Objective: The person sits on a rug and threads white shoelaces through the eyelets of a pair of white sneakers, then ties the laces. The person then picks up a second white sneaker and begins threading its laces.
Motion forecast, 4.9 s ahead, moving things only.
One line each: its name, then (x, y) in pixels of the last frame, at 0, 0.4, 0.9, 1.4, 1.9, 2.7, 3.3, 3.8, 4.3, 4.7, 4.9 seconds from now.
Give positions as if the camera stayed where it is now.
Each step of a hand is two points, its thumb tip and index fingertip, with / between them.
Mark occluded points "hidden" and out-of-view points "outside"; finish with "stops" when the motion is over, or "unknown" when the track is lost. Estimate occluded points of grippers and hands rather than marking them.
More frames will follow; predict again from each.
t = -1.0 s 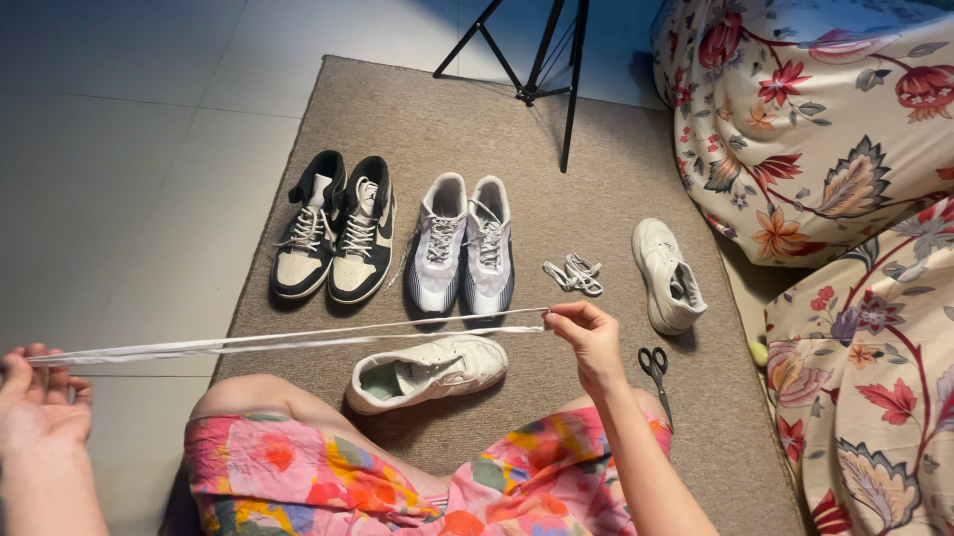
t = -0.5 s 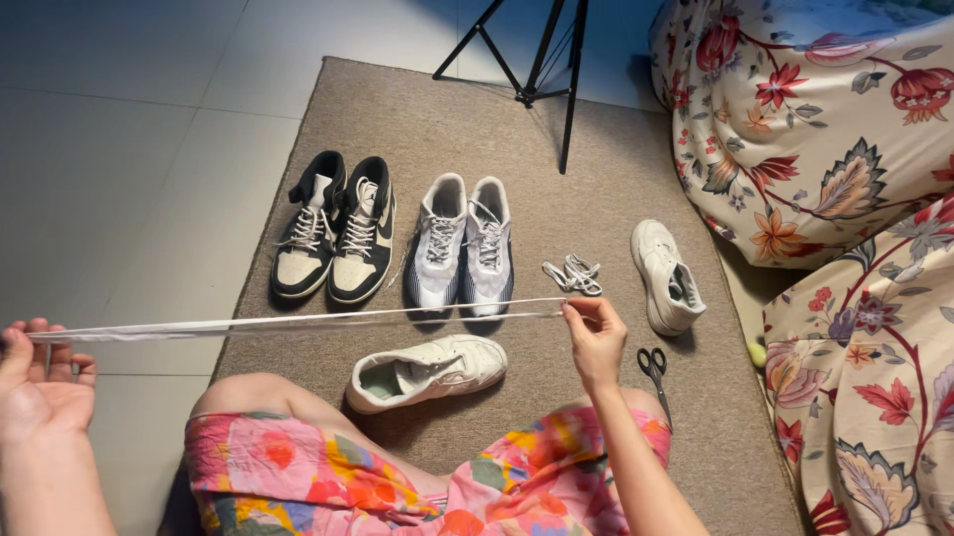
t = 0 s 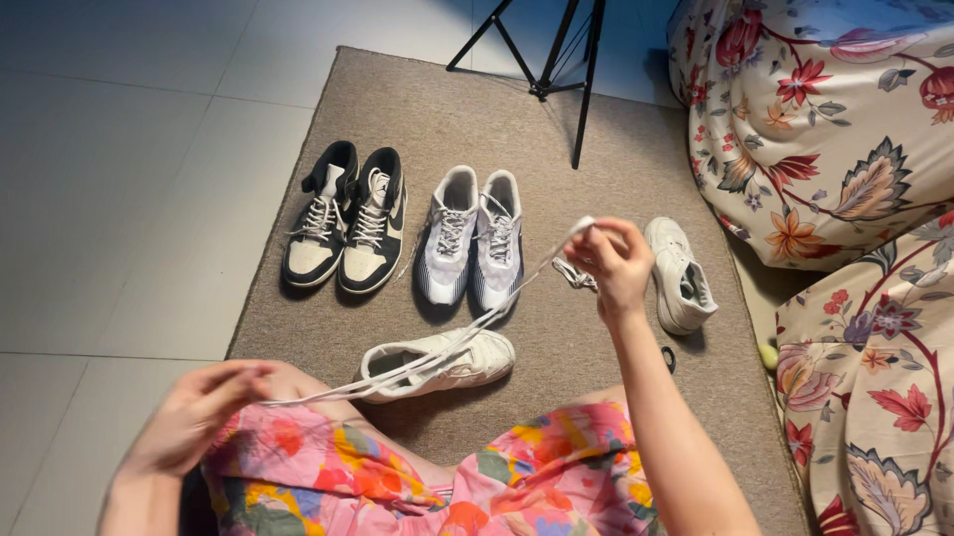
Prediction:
white shoelace: (440, 354) (430, 361) (430, 369) (441, 370) (397, 276) (470, 276) (494, 263) stops
left hand: (249, 377)/(269, 369) (428, 478)/(446, 457) (458, 349)/(475, 361) (433, 322)/(446, 324) (307, 238)/(314, 236) (463, 113)/(468, 128) (439, 363)/(440, 362) (447, 365)/(459, 370) (447, 361)/(460, 372) (449, 364)/(459, 370) (446, 375)/(458, 372)
right hand: (591, 231)/(592, 221) (537, 281)/(528, 278) (473, 371)/(468, 336) (493, 393)/(486, 379) (634, 376)/(629, 378) (529, 358)/(523, 366) (476, 377)/(479, 372) (473, 379)/(471, 373) (468, 375)/(468, 367) stops

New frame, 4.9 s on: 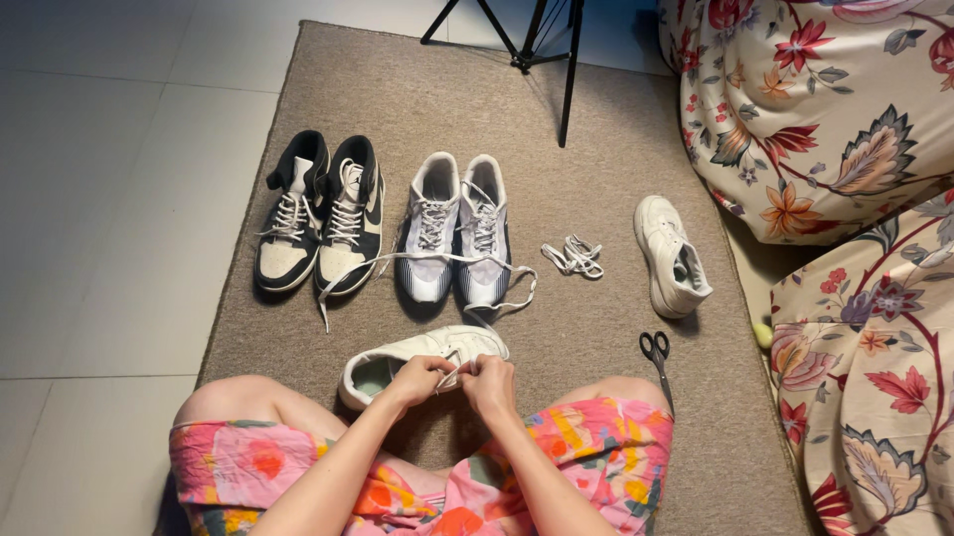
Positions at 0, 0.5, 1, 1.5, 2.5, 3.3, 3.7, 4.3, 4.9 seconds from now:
white shoelace: (484, 261) (485, 258) (487, 259) (485, 258) (486, 258) (486, 258) (485, 259) (504, 274) (509, 329)
left hand: (441, 377)/(454, 374) (444, 379)/(452, 374) (450, 380)/(452, 373) (451, 379)/(448, 373) (446, 380)/(447, 371) (449, 379)/(451, 373) (449, 379)/(453, 370) (407, 392)/(407, 389) (175, 441)/(182, 439)
right hand: (466, 373)/(466, 371) (459, 376)/(463, 371) (466, 378)/(468, 373) (462, 375)/(466, 373) (467, 374)/(471, 376) (466, 377)/(471, 378) (462, 378)/(463, 379) (518, 329)/(509, 332) (493, 341)/(488, 341)

